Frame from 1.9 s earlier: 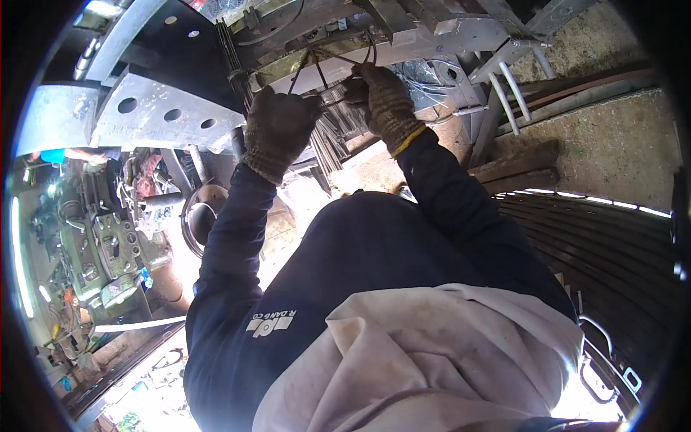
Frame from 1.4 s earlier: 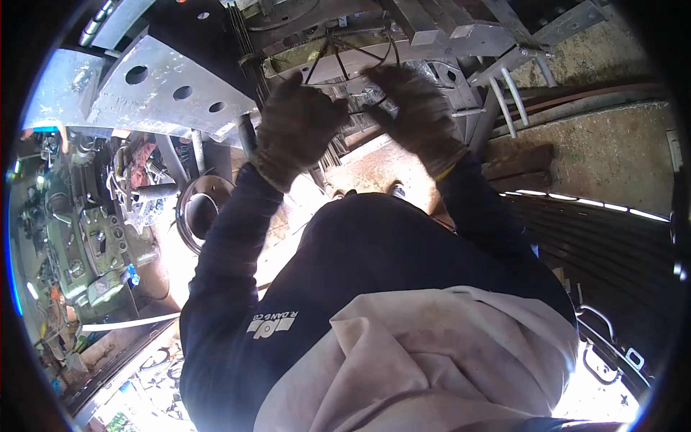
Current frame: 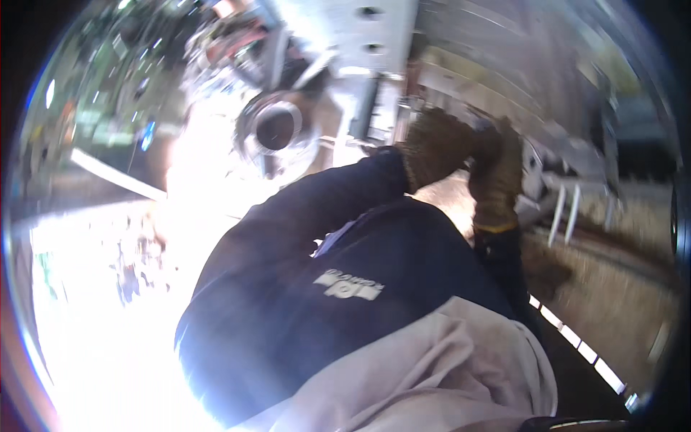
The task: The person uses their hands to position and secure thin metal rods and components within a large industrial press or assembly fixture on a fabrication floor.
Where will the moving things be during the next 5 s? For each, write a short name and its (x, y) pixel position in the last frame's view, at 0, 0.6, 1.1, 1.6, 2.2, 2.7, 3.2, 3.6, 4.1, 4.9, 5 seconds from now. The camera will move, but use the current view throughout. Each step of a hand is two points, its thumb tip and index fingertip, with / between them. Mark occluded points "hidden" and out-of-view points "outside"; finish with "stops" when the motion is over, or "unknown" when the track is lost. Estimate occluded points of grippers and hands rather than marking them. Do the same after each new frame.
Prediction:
thin metal rod: (475, 135) (240, 148) (248, 128) hidden hidden hidden hidden hidden hidden hidden hidden
thin metal rod: hidden hidden hidden (418, 95) (455, 147) (530, 139) (524, 146) (526, 140) (524, 135) (524, 122) (526, 120)
left hand: (467, 144)/(467, 139) (233, 146)/(235, 136) (247, 133)/(245, 136) (247, 117)/(237, 106) (468, 171)/(474, 176) (511, 106)/(514, 85) (476, 68)/(469, 62) (480, 68)/(474, 58) (479, 70)/(473, 58) (480, 69)/(475, 59) (482, 72)/(478, 61)
right hand: (509, 125)/(499, 119) (434, 126)/(431, 103) (432, 100)/(420, 108) (408, 123)/(410, 119) (447, 251)/(457, 231) (500, 209)/(513, 187) (496, 209)/(511, 190) (513, 198)/(508, 186) (490, 201)/(492, 189) (486, 161)/(486, 148) (478, 143)/(482, 136)

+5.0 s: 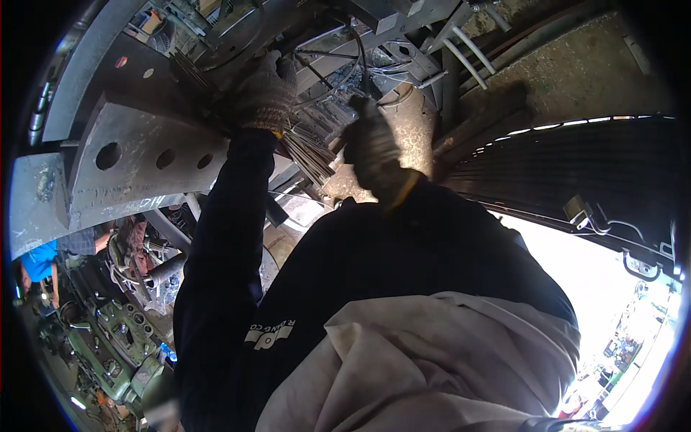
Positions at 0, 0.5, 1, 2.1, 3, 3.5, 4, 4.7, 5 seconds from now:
thin metal rod: (360, 48) (357, 46) (357, 44) (353, 40) (355, 53) (371, 88) (387, 72) (385, 75) (382, 75)
left hand: (287, 60)/(276, 55) (284, 63)/(273, 63) (282, 63)/(271, 59) (279, 67)/(272, 70) (374, 71)/(352, 54) (368, 94)/(370, 83) (407, 128)/(392, 95) (388, 138)/(380, 111) (389, 133)/(381, 100)
right hand: (351, 114)/(348, 101) (363, 94)/(347, 89) (350, 97)/(334, 91) (357, 59)/(335, 70) (353, 108)/(352, 91) (378, 110)/(373, 103) (384, 107)/(379, 100) (387, 94)/(384, 108) (385, 96)/(379, 102)

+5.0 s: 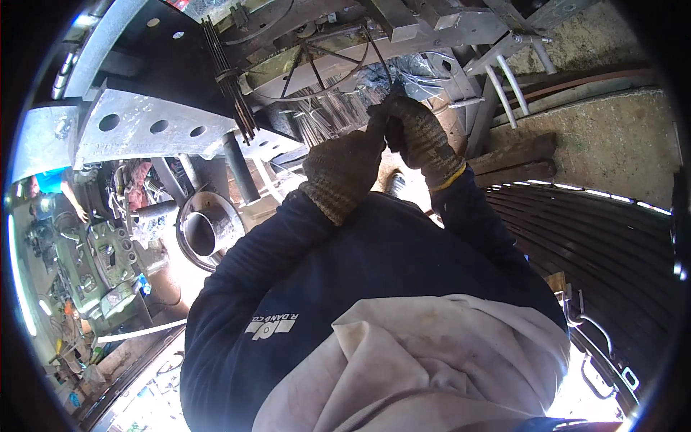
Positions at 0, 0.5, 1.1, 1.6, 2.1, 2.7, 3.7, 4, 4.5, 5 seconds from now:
thin metal rod: (391, 86) (383, 70) (374, 74) (371, 75) (355, 68) (356, 66) (355, 65) (361, 71) (359, 97) (344, 105)
left hand: (380, 147)/(381, 111) (353, 141)/(364, 118) (347, 113)/(358, 93) (359, 102)/(359, 95) (328, 93)/(348, 78) (338, 92)/(354, 73) (328, 91)/(349, 73) (344, 107)/(359, 85) (342, 124)/(337, 122) (320, 121)/(326, 103)
right hand: (388, 108)/(381, 113) (391, 52)/(346, 56) (393, 44)/(349, 48) (381, 44)/(347, 48) (361, 66)/(345, 54) (366, 57)/(346, 55) (351, 67)/(339, 57) (365, 59)/(353, 67) (371, 74)/(356, 87) (342, 120)/(341, 98)

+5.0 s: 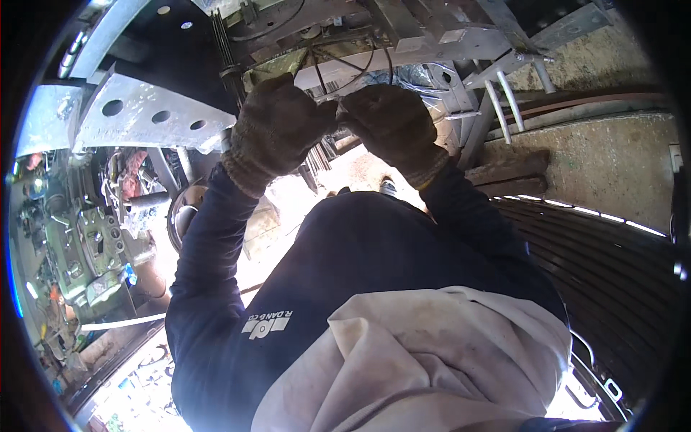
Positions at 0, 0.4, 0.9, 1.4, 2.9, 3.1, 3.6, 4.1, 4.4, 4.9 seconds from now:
thin metal rod: (345, 110) (363, 99) (333, 98) (351, 118) (178, 245) hidden hidden hidden hidden hidden
thin metal rod: hidden hidden hidden hidden (267, 103) (296, 111) (352, 142) (404, 79) (402, 80) (386, 79)
left hand: (320, 124)/(328, 107) (362, 146)/(360, 115) (309, 111)/(312, 108) (330, 136)/(328, 136) (176, 244)/(174, 247) (180, 226)/(171, 214) (360, 168)/(379, 172) (331, 62)/(309, 37) (306, 50)/(296, 38) (303, 51)/(292, 42)
right hand: (342, 124)/(343, 103) (368, 90)/(361, 90) (357, 80)/(344, 85) (360, 98)/(361, 90) (271, 129)/(281, 135) (320, 167)/(313, 159) (381, 242)/(383, 219) (419, 161)/(419, 137) (428, 161)/(420, 131) (401, 148)/(396, 136)

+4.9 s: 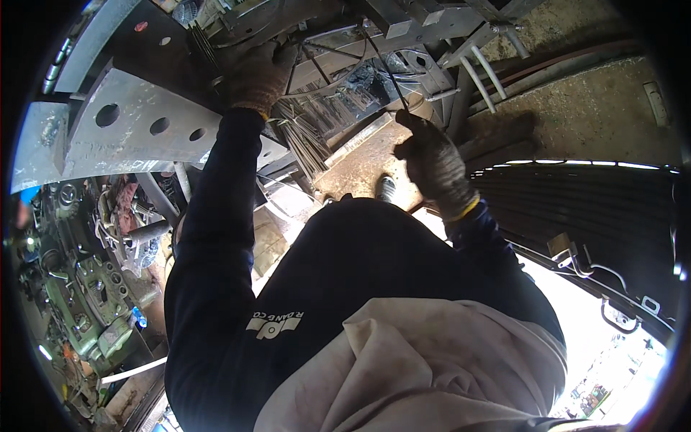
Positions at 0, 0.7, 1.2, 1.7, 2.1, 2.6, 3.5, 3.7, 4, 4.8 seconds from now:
thin metal rod: (384, 65) (376, 65) (371, 46) (368, 52) (371, 41) (370, 44) (363, 43) (361, 50) (350, 75) (398, 79)
left hand: (293, 49)/(278, 43) (296, 47)/(279, 39) (299, 46)/(283, 46) (298, 55)/(281, 51) (295, 52)/(280, 52) (297, 54)/(283, 58) (297, 48)/(282, 42) (359, 62)/(339, 46) (334, 95)/(334, 85) (394, 137)/(386, 110)
right hand: (411, 127)/(400, 118) (382, 112)/(369, 107) (366, 95)/(355, 92) (350, 82)/(339, 80) (358, 74)/(352, 76) (359, 69)/(339, 71) (337, 80)/(339, 72) (340, 101)/(342, 88) (363, 133)/(372, 96) (385, 106)/(375, 97)

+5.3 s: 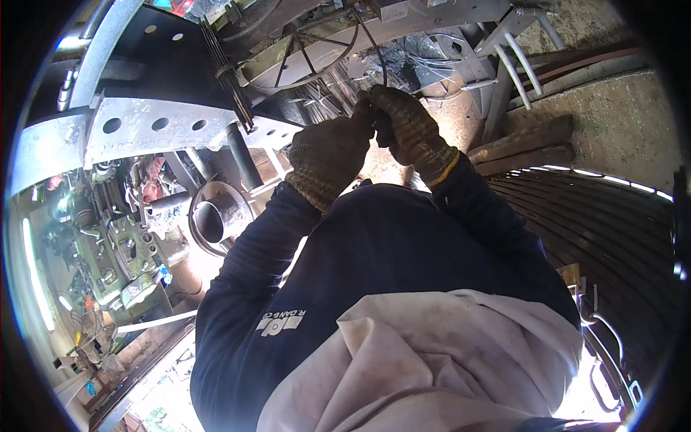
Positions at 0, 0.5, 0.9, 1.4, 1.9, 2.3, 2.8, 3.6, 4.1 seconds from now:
thin metal rod: (384, 79) (370, 63) (362, 58) (355, 51) (348, 55) (354, 50) (350, 50) (350, 53) (345, 76)
left hand: (366, 130)/(368, 101) (336, 126)/(351, 104) (341, 106)/(353, 82) (345, 82)/(354, 70) (324, 75)/(342, 61) (344, 69)/(352, 52) (349, 69)/(348, 58) (354, 76)/(350, 54) (325, 101)/(318, 101)
right hand: (378, 91)/(367, 105) (387, 27)/(340, 42) (384, 19)/(338, 32) (371, 7)/(336, 27) (361, 35)/(336, 39) (361, 33)/(335, 38) (342, 50)/(326, 45) (362, 33)/(344, 46) (357, 59)/(347, 63)

